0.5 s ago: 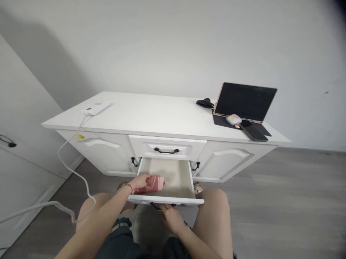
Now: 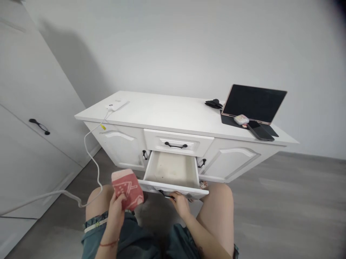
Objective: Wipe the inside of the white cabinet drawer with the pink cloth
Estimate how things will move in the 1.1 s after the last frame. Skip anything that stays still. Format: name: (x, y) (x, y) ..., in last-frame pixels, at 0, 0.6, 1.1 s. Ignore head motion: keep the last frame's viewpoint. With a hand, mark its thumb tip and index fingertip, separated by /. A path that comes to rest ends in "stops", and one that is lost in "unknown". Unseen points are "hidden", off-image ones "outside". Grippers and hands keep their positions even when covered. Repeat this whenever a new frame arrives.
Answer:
pink patterned cloth: (128, 189) (149, 193) (147, 184)
left hand: (128, 196)/(125, 191) (151, 193)/(149, 190) (151, 185)/(144, 182)
right hand: (173, 198)/(168, 195) (174, 191)/(169, 189) (175, 194)/(170, 188)

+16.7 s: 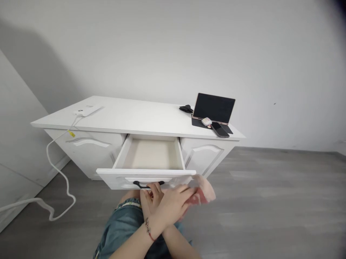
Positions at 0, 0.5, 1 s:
pink patterned cloth: (201, 191) (183, 179) (154, 182)
left hand: (187, 198)/(197, 191) (170, 186)/(175, 178) (145, 182)/(144, 178)

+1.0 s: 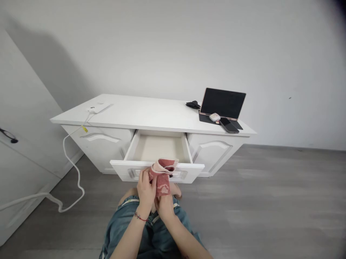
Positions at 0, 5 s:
white drawer with black handle: (158, 158) (160, 141)
right hand: (157, 194)/(157, 182) (162, 169)/(160, 159)

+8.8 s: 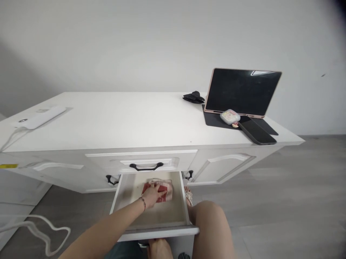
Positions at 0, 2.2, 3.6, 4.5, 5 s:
pink patterned cloth: (159, 191) (159, 206) (131, 213) (168, 212) (145, 215)
white drawer with black handle and stained interior: (151, 213) (148, 211) (147, 199) stops
left hand: (152, 204)/(166, 192) (157, 211)/(156, 211) (141, 213)/(132, 211) (179, 210)/(175, 211) (147, 213)/(144, 215)
right hand: (154, 249)/(150, 244) (154, 244)/(150, 242) (175, 214)/(168, 204) (176, 202)/(178, 194) (184, 203)/(177, 197)

